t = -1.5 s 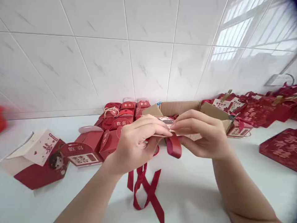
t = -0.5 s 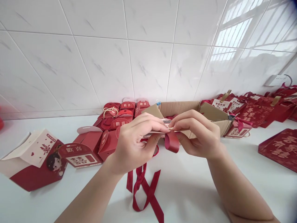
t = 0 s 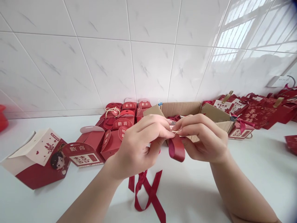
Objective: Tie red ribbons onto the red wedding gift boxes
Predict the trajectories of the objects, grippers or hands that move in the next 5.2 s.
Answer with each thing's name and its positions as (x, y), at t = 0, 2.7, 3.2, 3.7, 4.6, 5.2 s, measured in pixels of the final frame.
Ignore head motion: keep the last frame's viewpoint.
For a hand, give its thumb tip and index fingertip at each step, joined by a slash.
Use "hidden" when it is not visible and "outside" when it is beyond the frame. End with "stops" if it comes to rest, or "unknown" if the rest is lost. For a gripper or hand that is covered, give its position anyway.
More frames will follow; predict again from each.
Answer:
red and cream cartoon couple gift box with loop handle: (171, 131) hidden (266, 138) stops
red and cream cartoon couple gift box: (39, 161) hidden (186, 169) (191, 173) stops
open cardboard carton of ribbons: (188, 111) (188, 111) (188, 111) (191, 114) (197, 116) (196, 118)

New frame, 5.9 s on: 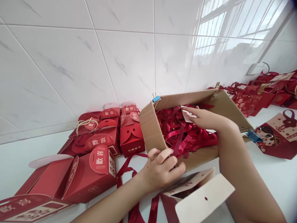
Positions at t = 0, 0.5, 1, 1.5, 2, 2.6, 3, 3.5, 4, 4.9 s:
red and cream cartoon couple gift box: (196, 197) (196, 197) (196, 197) (196, 197) (196, 197) (194, 189) (184, 182) (170, 176) (167, 179) (165, 179)
open cardboard carton of ribbons: (193, 130) (189, 130) (190, 130) (180, 121) (184, 123) stops
short dark red ribbon strap: hidden hidden hidden (191, 90) (231, 90) (239, 93) (217, 103) (196, 126) (157, 137) (168, 141)
left hand: (176, 163)/(183, 166) (172, 164)/(181, 171) (172, 164)/(178, 168) (168, 149)/(171, 149) (175, 154)/(179, 156) (186, 185)/(191, 176) (173, 175)/(182, 169) (160, 164)/(166, 152) (163, 166)/(163, 160) (159, 165)/(159, 152)
right hand: (190, 117)/(181, 108) (176, 110)/(172, 104) (174, 111)/(169, 110) (202, 92)/(206, 89) (256, 78)/(280, 63) (267, 77)/(279, 59) (236, 88)/(241, 76) (201, 110)/(197, 106) (160, 132)/(151, 135) (174, 138)/(170, 140)

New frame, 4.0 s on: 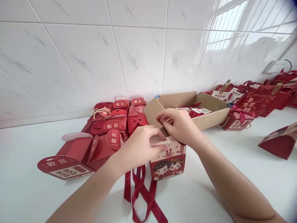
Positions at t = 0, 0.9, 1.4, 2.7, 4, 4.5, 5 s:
short dark red ribbon strap: (162, 123) (171, 127) (171, 130) (167, 129) (174, 146) (204, 124) (180, 124)
left hand: (166, 145)/(166, 141) (162, 145)/(163, 135) (164, 142)/(163, 145) (165, 128)/(165, 130) (169, 146)/(176, 153) (167, 154)/(171, 130) (161, 148)/(162, 140)
right hand: (165, 119)/(157, 121) (177, 125)/(173, 126) (173, 127)/(172, 126) (170, 132)/(171, 129) (188, 149)/(182, 163) (229, 125)/(241, 129) (184, 123)/(182, 121)

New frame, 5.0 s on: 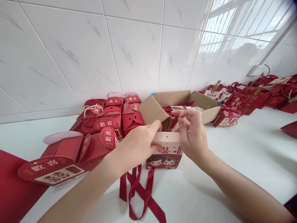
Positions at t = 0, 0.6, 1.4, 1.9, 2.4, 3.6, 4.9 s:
red and cream cartoon couple gift box: (165, 151) (165, 152) (164, 151) (163, 149) (160, 152) (169, 157) (160, 151)
short dark red ribbon strap: (177, 120) (178, 117) (173, 121) (202, 172) (173, 143) (176, 157) (168, 144)
left hand: (158, 145)/(159, 137) (161, 141)/(160, 141) (161, 138)/(157, 143) (161, 135)/(157, 140) (160, 137)/(158, 141) (175, 159)/(170, 158) (159, 136)/(158, 139)
right hand: (181, 119)/(179, 118) (187, 113)/(185, 112) (180, 116)/(179, 115) (185, 147)/(184, 153) (168, 133)/(166, 137) (174, 151)/(184, 155) (174, 154)/(184, 150)

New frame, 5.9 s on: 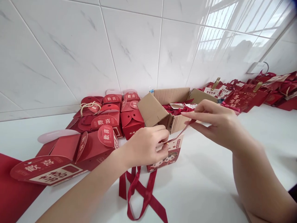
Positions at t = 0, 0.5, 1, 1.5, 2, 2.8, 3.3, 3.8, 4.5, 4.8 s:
short dark red ribbon strap: (179, 134) (176, 134) (174, 138) (172, 136) (174, 136) (174, 145) (174, 144) (173, 143) (174, 139) (176, 135)
left hand: (164, 145)/(162, 148) (162, 144)/(161, 150) (163, 142)/(162, 147) (161, 141)/(162, 146) (161, 141)/(160, 143) (165, 141)/(165, 146) (163, 141)/(166, 146) (162, 141)/(166, 142) (161, 138)/(167, 140) (165, 137)/(168, 140)
right hand: (193, 119)/(184, 119) (173, 132)/(171, 133) (174, 137)/(166, 137) (176, 136)/(164, 137) (180, 135)/(166, 138) (178, 142)/(165, 142) (179, 137)/(173, 144) (179, 138)/(174, 144) (169, 148)/(173, 142) (172, 139)/(174, 142)

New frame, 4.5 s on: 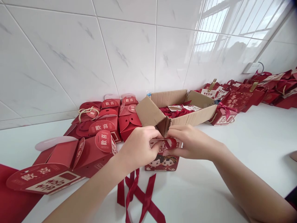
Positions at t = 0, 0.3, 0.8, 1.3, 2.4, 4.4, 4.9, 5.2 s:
red and cream cartoon couple gift box: (162, 156) (163, 156) (164, 156) (163, 157) (166, 157) (250, 132) stops
short dark red ribbon strap: (171, 143) (173, 139) (170, 136) (168, 137) (170, 134) hidden hidden hidden
left hand: (158, 142)/(164, 144) (162, 141)/(165, 144) (164, 144)/(163, 146) (165, 141)/(160, 148) (170, 144)/(169, 146) unknown
right hand: (167, 152)/(171, 146) (169, 142)/(171, 146) (162, 141)/(175, 145) (163, 137)/(177, 146) (166, 140)/(167, 140) unknown

